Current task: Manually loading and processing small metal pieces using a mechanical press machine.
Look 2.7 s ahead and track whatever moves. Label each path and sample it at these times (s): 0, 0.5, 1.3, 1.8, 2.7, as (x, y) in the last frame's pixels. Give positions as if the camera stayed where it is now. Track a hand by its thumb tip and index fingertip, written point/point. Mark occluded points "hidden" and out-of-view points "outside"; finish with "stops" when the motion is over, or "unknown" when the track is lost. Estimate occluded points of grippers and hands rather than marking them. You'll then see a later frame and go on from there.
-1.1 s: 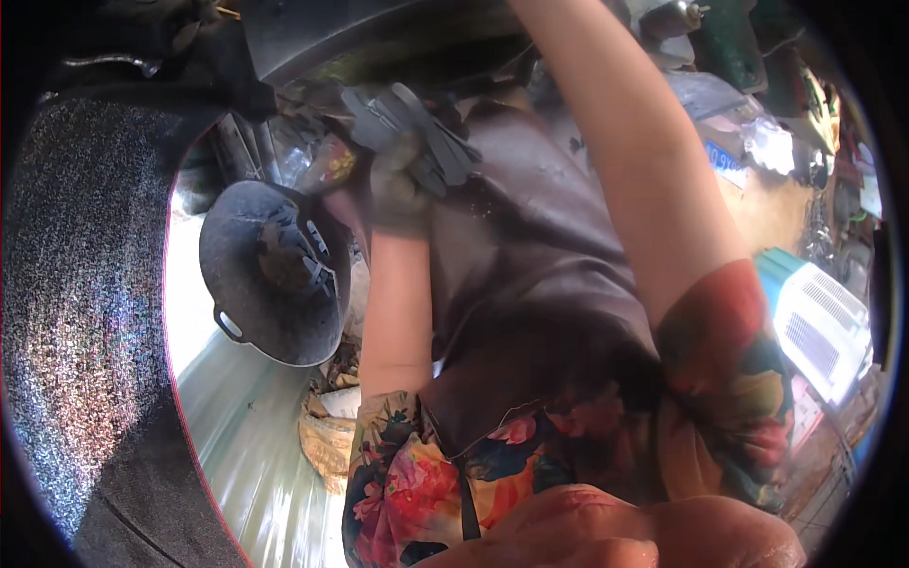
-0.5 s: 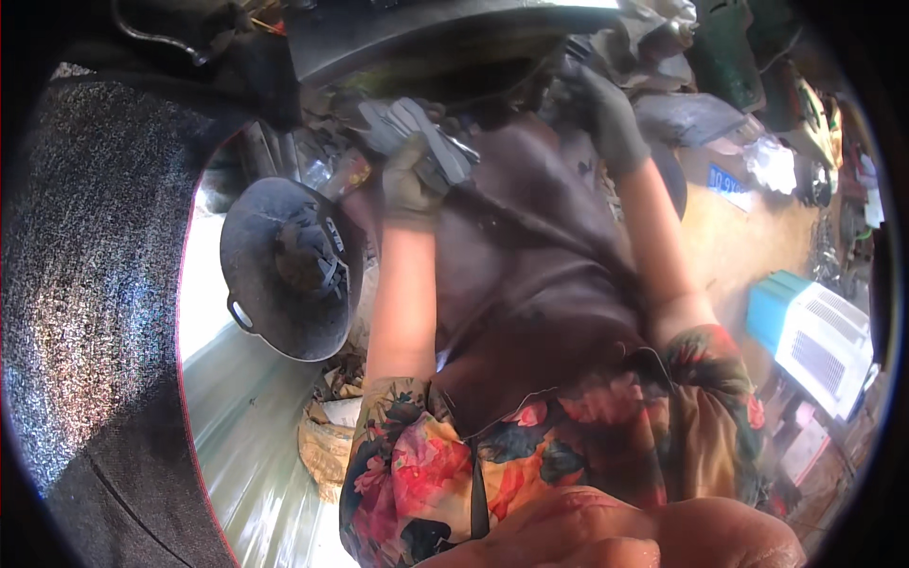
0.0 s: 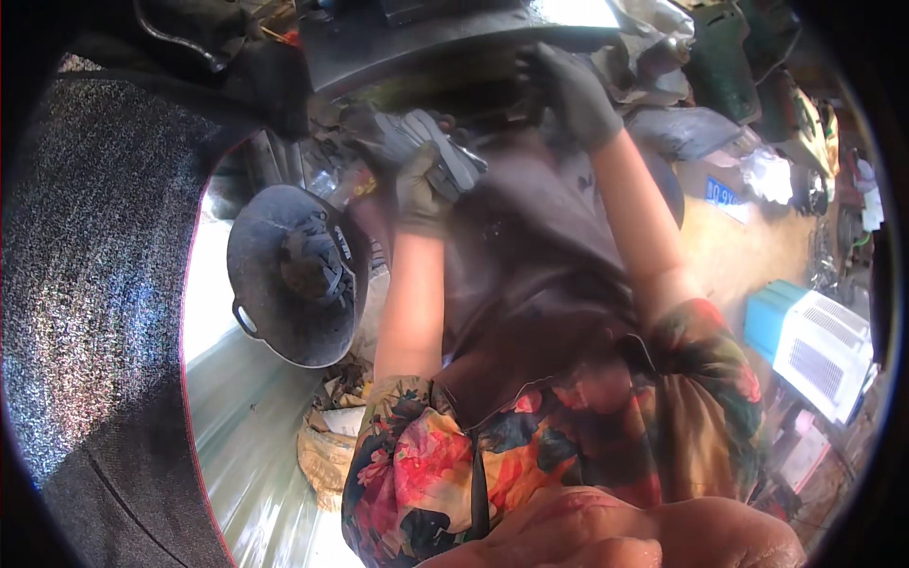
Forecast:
bunch of flat gray metal strips: (430, 148) (442, 148) (444, 148) (430, 154) (411, 150)
left hand: (434, 147)/(435, 117) (438, 150)/(449, 133) (449, 153)/(464, 123) (433, 160)/(432, 128) (412, 151)/(417, 110)
right hand: (542, 47)/(524, 50) outside (473, 106)/(477, 102) (469, 11)/(456, 16) (463, 152)/(474, 170)

